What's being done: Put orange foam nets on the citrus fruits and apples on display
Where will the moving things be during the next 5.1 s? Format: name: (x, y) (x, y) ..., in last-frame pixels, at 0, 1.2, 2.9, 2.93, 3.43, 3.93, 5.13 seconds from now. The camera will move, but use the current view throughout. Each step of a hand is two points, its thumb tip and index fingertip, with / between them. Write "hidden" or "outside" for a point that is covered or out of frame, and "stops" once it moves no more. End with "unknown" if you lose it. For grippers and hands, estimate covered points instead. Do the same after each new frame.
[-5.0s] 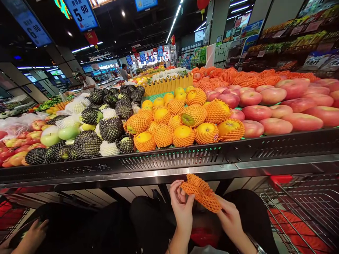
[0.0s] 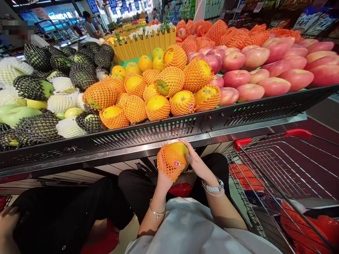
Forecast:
orange foam net with sticker: hidden (178, 167) (164, 156) (165, 155) (169, 156) (181, 161) (179, 163)
yellow oval fruit: (176, 155) (178, 167) (167, 162) (168, 161) (168, 161) (180, 164) (179, 163)
right hand: (184, 155)/(178, 140) (183, 150)/(174, 152) (178, 158)/(176, 156) (180, 156)/(177, 155) (180, 170)/(178, 170) (178, 187)/(185, 151) (175, 186)/(187, 152)

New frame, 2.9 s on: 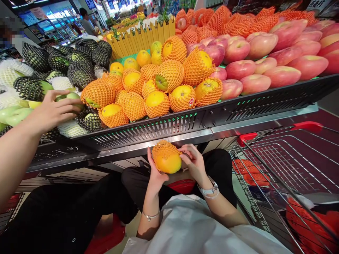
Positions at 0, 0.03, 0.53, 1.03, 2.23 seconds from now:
orange foam net with sticker: (165, 153) (166, 152) (170, 153) (182, 157) (180, 160)
yellow oval fruit: (168, 159) (169, 158) (169, 158) (181, 160) (180, 160)
left hand: (154, 155)/(151, 144) (157, 156)/(153, 145) (170, 174)/(154, 151) (167, 169)/(164, 153) (169, 171)/(166, 163)
right hand: (180, 155)/(177, 152) (181, 153)/(178, 152) (181, 167)/(178, 167) (179, 183)/(187, 148) (176, 183)/(188, 149)

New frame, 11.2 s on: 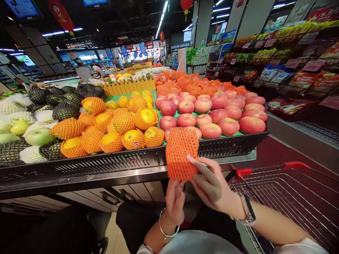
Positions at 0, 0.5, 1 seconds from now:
red-orange foam net: (182, 153) (161, 167) (179, 169)
left hand: (180, 191)/(181, 178) (153, 187)/(149, 177) (166, 180)/(167, 171)
right hand: (195, 180)/(191, 182) (176, 192)/(169, 192) (193, 196)/(183, 189)

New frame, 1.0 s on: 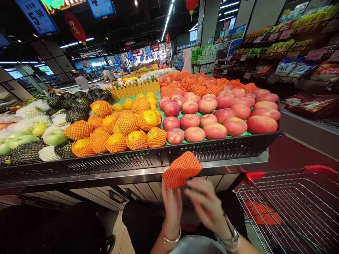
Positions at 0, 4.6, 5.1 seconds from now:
red-orange foam net: (182, 170) (202, 180) (217, 173)
red apple: (195, 134) (202, 181) (217, 174)
right hand: (194, 198)/(183, 190) (216, 181)/(203, 164) (234, 176)/(221, 156)

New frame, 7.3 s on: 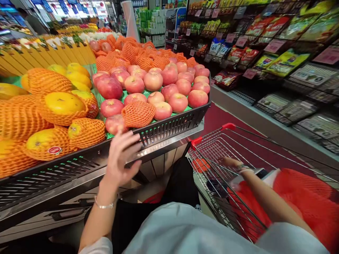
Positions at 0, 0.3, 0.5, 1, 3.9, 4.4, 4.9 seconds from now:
red-orange foam net: (201, 165) (201, 165) (204, 156) (196, 157) hidden hidden (177, 154)
red apple: (178, 103) (178, 103) (178, 103) (178, 103) (183, 104) (174, 145) (170, 152)
left hand: (142, 159)/(142, 144) (155, 176)/(159, 172) (159, 176)/(164, 174) (167, 169)/(175, 167) (190, 102)/(178, 91) (170, 142)/(170, 133) (172, 154)/(164, 141)
right hand: (220, 143)/(218, 143) (206, 157)/(204, 157) (204, 153)/(209, 155) (212, 158)/(213, 152) unknown

